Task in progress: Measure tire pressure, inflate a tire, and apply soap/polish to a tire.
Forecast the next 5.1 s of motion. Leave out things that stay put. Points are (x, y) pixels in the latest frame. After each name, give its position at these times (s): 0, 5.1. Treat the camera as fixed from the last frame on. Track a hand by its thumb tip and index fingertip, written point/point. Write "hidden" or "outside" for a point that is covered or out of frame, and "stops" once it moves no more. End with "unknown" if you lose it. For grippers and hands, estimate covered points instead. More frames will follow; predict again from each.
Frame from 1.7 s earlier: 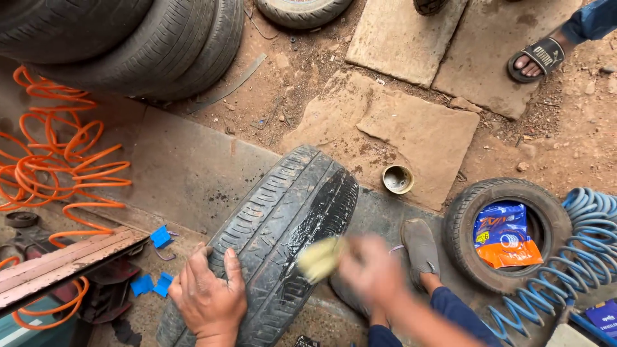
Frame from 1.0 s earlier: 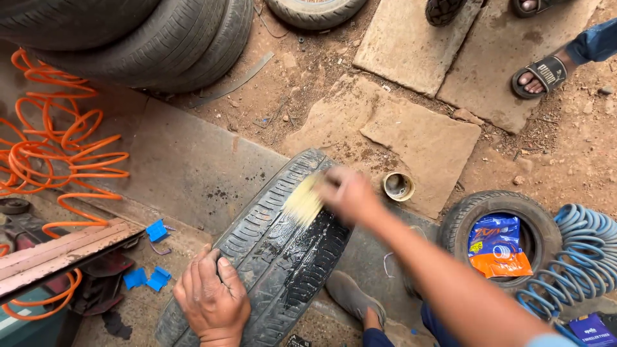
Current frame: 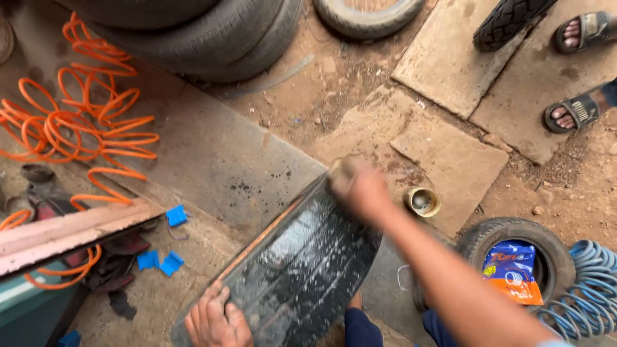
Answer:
black car tire on orange rim: (289, 265) (363, 164)
brush with yellow bristles: (341, 173) (370, 258)
left hand: (231, 302)/(226, 290) (298, 165)/(281, 161)
right hand: (335, 179)/(338, 182) (397, 260)/(401, 260)

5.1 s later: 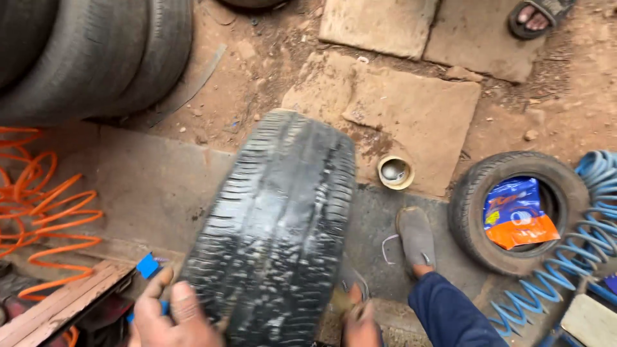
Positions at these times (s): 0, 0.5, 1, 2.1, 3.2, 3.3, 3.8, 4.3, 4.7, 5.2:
black car tire on orange rim: (270, 236) (277, 238) (282, 239) (237, 301) (238, 316) (238, 313) (232, 341) outside outside (231, 320)
brush with yellow bristles: (342, 304) (399, 180) (400, 181) (355, 237) (341, 206) (355, 200) (279, 233) outside (314, 213) (303, 209)
right hand: (370, 296)/(376, 293) (401, 184)/(404, 181) (401, 185)/(404, 183) (354, 261)/(363, 255) (346, 208)/(349, 202) (359, 195)/(363, 190) (285, 223)/(288, 216) outside/(183, 343) (311, 203)/(317, 203) (306, 211)/(313, 206)

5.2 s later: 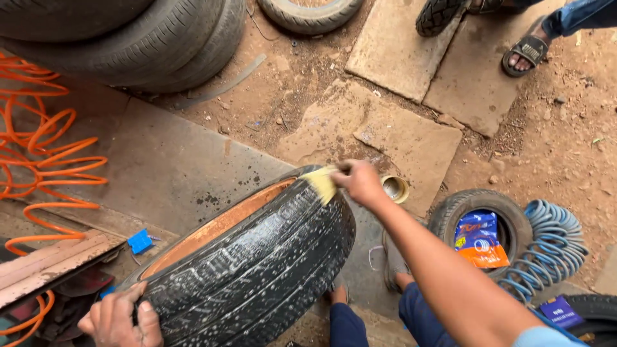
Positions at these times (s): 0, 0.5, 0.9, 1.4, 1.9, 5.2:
black car tire on orange rim: (246, 265) (242, 283) (240, 288) (255, 268) (266, 261) hidden
brush with yellow bristles: (326, 179) (264, 283) (325, 187) (343, 212) (314, 311) (409, 170)
left hand: (150, 304)/(144, 286) (175, 277)/(164, 275) (207, 266)/(187, 264) (201, 261)/(187, 268) (201, 259)/(189, 269) unknown
right hand: (330, 181)/(335, 179) (272, 275)/(279, 258) (322, 190)/(328, 194) (347, 210)/(349, 209) (330, 301)/(337, 294) (410, 172)/(414, 170)

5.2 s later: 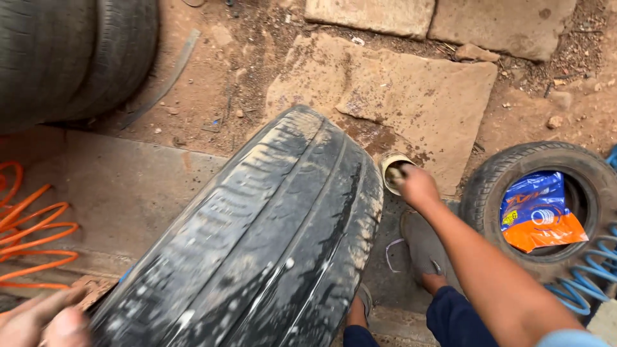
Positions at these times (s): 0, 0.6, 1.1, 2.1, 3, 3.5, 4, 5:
black car tire on orange rim: hidden (176, 332) (178, 337) outside outside outside outside outside
brush with yellow bristles: (396, 174) (297, 275) outside (313, 178) (249, 182) (234, 207) (108, 340) (298, 220)
right hand: (397, 178)/(402, 172) (323, 268)/(328, 246) outside (318, 180)/(322, 174) (245, 188)/(253, 174) (225, 199)/(238, 195) (103, 345)/(123, 312) (291, 228)/(307, 222)

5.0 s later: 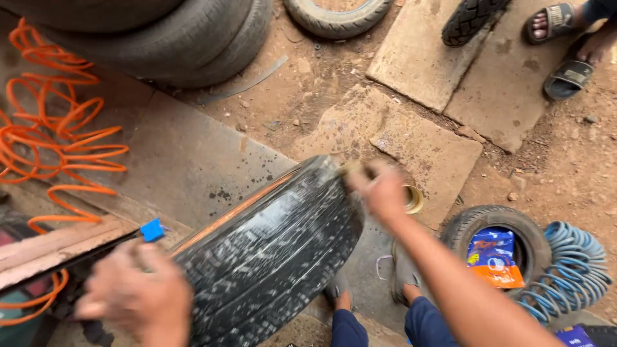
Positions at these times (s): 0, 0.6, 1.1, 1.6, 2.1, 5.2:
black car tire on orange rim: (265, 253) (264, 256) (272, 239) (284, 232) (293, 222) hidden
brush with yellow bristles: (353, 173) (346, 156) (336, 157) (339, 193) (310, 290) hidden
left hand: (159, 243)/(150, 245) (239, 221)/(225, 216) (236, 227)/(221, 214) (235, 222)/(222, 211) (225, 220)/(217, 209) unknown
right hand: (348, 176)/(355, 178) (342, 160)/(347, 161) (335, 149)/(336, 149) (343, 190)/(343, 188) (330, 262)/(334, 254) (401, 172)/(399, 174)

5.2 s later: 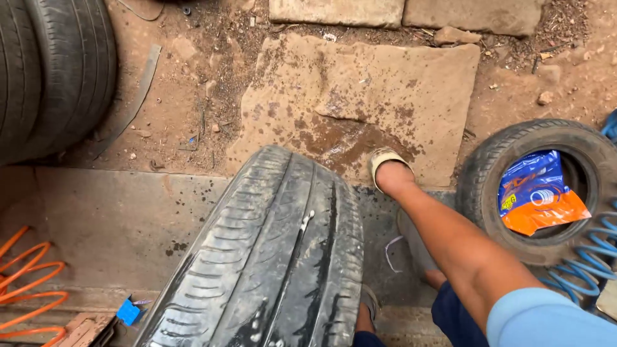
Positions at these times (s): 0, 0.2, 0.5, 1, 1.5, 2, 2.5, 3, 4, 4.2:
black car tire on orange rim: hidden (258, 274) (239, 309) outside outside outside outside outside outside outside
brush with yellow bristles: hidden hidden (405, 189) (352, 224) outside (264, 346) (307, 203) (236, 266) outside outside
right hand: (382, 174)/(382, 174) (387, 179)/(387, 176) (421, 196)/(419, 189) (357, 227)/(356, 217) outside/(364, 343) outside (308, 200)/(312, 199) (240, 261)/(247, 248) outside outside

